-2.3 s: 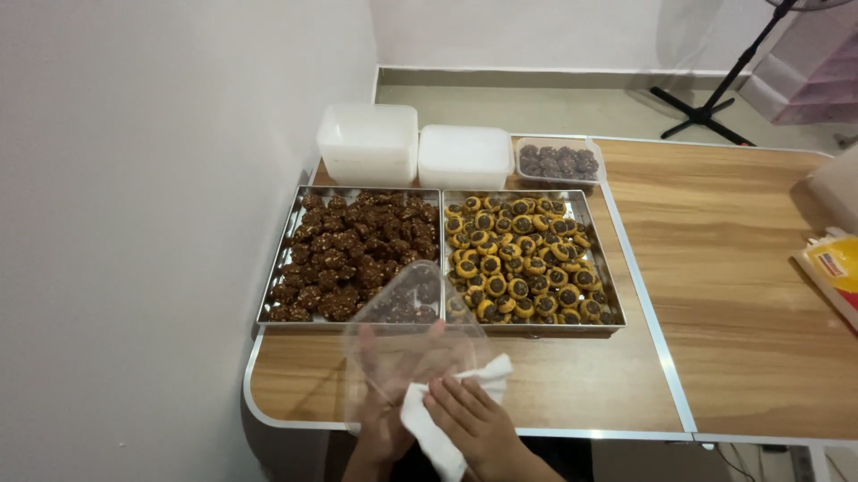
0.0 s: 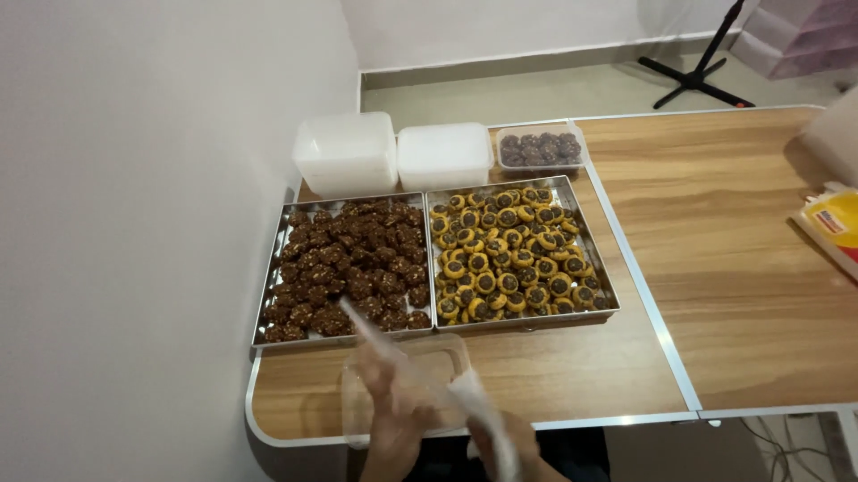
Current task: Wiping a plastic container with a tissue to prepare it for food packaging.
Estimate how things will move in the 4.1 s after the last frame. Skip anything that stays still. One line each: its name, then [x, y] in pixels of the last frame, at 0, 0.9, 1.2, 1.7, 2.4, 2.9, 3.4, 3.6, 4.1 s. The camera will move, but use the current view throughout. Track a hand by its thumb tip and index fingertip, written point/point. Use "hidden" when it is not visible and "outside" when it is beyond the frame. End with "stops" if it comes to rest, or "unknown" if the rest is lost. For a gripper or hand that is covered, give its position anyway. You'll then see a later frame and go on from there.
clear plastic lid: [422, 382] [447, 384] [460, 405] [400, 369] [422, 388] [493, 392] [484, 384] [482, 370] [477, 352]
white tissue: [480, 408] [507, 366] [519, 340] [484, 379] [539, 419] [495, 389] [556, 372] [548, 386] [570, 416]
left hand: [422, 397]/[380, 350] [428, 386]/[421, 360] [443, 401]/[436, 369] [383, 376]/[367, 365] [418, 403]/[402, 402] [451, 403]/[447, 410] [441, 398]/[440, 404] [437, 393]/[436, 397] [441, 410]/[440, 407]
right hand: [437, 394]/[439, 358] [501, 384]/[495, 362] [518, 355]/[508, 331] [478, 399]/[477, 393] [542, 413]/[521, 391] [554, 341]/[478, 344] [550, 361]/[551, 338] [526, 384]/[533, 361] [584, 376]/[562, 380]

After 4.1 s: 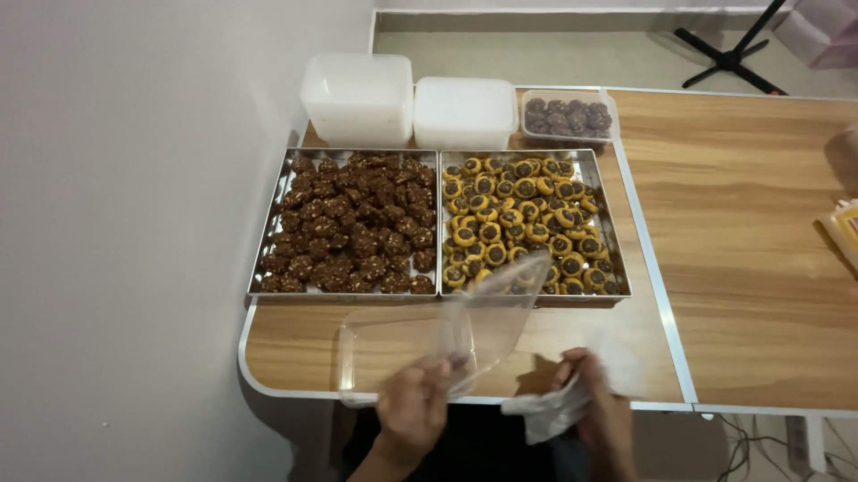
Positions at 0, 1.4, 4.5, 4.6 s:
clear plastic lid: [489, 325] [496, 340] [454, 316] [446, 319]
white tissue: [570, 395] [577, 331] [450, 370] [485, 326]
left hand: [447, 380]/[444, 376] [456, 361]/[458, 304] [411, 341]/[448, 332] [431, 378]/[430, 326]
right hand: [590, 358]/[565, 359] [599, 342]/[637, 321] [445, 385]/[424, 360] [468, 347]/[460, 317]

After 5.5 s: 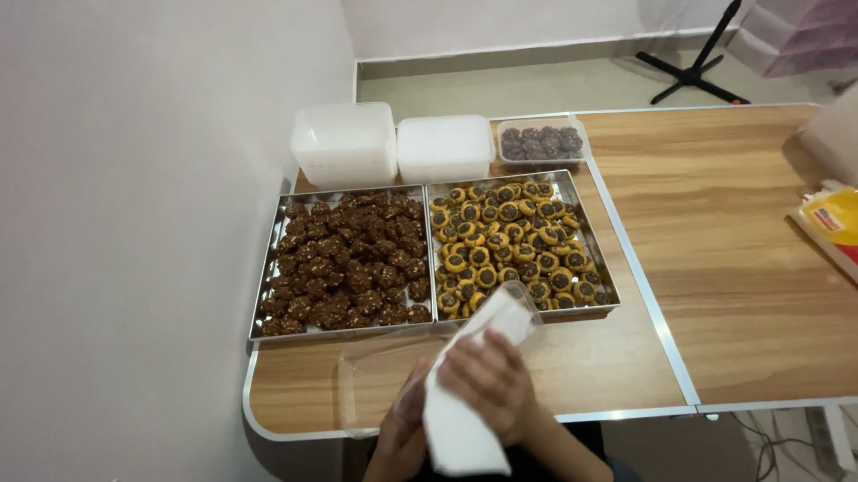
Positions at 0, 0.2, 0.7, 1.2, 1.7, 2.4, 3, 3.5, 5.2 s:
clear plastic lid: [466, 355] [452, 350] [441, 342] [461, 353] [460, 347] [462, 340] [468, 347] [429, 361] [376, 349]
white tissue: [469, 386] [508, 323] [473, 360] [507, 356] [496, 351] [487, 350] [517, 353] [487, 359] [561, 353]
left hand: [437, 415]/[427, 367] [444, 413]/[448, 361] [439, 409]/[388, 345] [418, 363]/[378, 318] [396, 357]/[391, 338] [393, 353]/[386, 330] [497, 415]/[460, 324] [434, 441]/[432, 339] [395, 381]/[371, 357]
right hand: [460, 389]/[448, 364] [481, 340]/[472, 316] [460, 393]/[439, 371] [543, 361]/[523, 340] [549, 333]/[499, 313] [544, 325]/[502, 308] [557, 376]/[490, 323] [458, 401]/[448, 356] [579, 374]/[601, 346]

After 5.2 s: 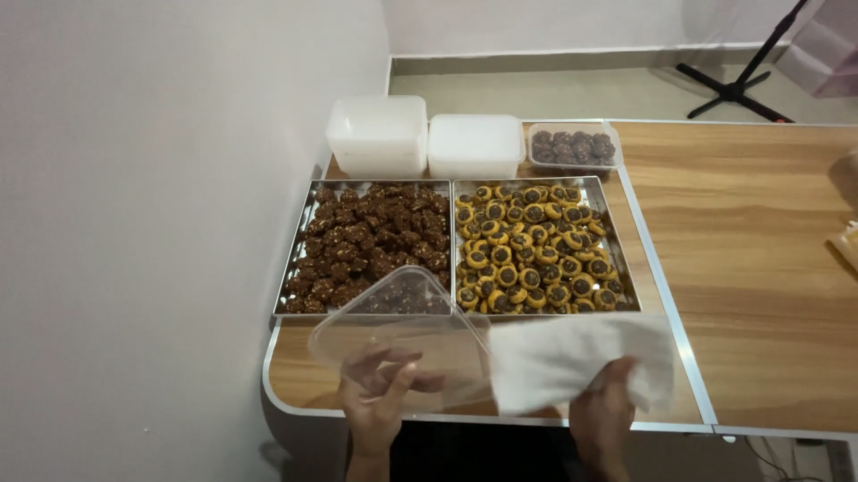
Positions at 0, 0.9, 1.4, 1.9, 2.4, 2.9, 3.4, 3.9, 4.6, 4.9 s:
clear plastic lid: [399, 337] [487, 389] [468, 371] [446, 361] [475, 357] [403, 336] [408, 328] [458, 302] [425, 326] [420, 326]
white tissue: [579, 361] [504, 343] [510, 344] [473, 345] [492, 368] [466, 396] [488, 367] [490, 382] [535, 349] [487, 354]
left hand: [415, 371]/[395, 344] [473, 385]/[464, 371] [460, 378]/[458, 348] [466, 393]/[458, 357] [460, 404]/[461, 371] [404, 371]/[388, 358] [416, 363]/[390, 328] [418, 345]/[406, 324] [411, 350]/[411, 359] [412, 354]/[414, 341]
right hand: [596, 384]/[620, 358] [578, 325]/[519, 310] [473, 399]/[497, 340] [443, 412]/[438, 351] [467, 405]/[467, 360] [473, 435]/[442, 396] [467, 383]/[459, 362] [517, 361]/[491, 330] [496, 393]/[515, 350] [478, 388]/[468, 351]

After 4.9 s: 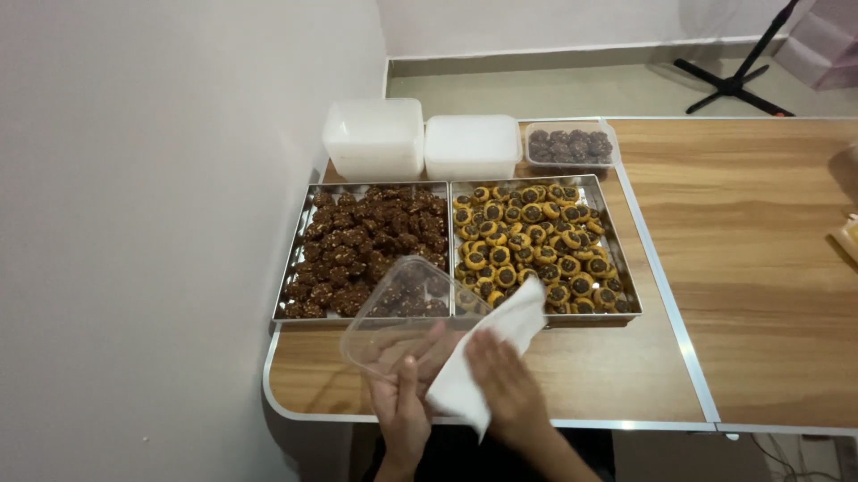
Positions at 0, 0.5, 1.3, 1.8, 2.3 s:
clear plastic lid: [418, 328] [440, 339] [474, 378] [477, 379] [458, 368]
white tissue: [487, 355] [500, 332] [537, 346] [530, 368] [602, 334]
left hand: [411, 357]/[413, 343] [430, 367]/[427, 340] [447, 375]/[456, 365] [446, 375]/[453, 356] [433, 374]/[439, 354]
right hand: [479, 389]/[468, 353] [474, 382]/[476, 329] [569, 330]/[539, 321] [545, 342]/[513, 326] [595, 371]/[613, 339]

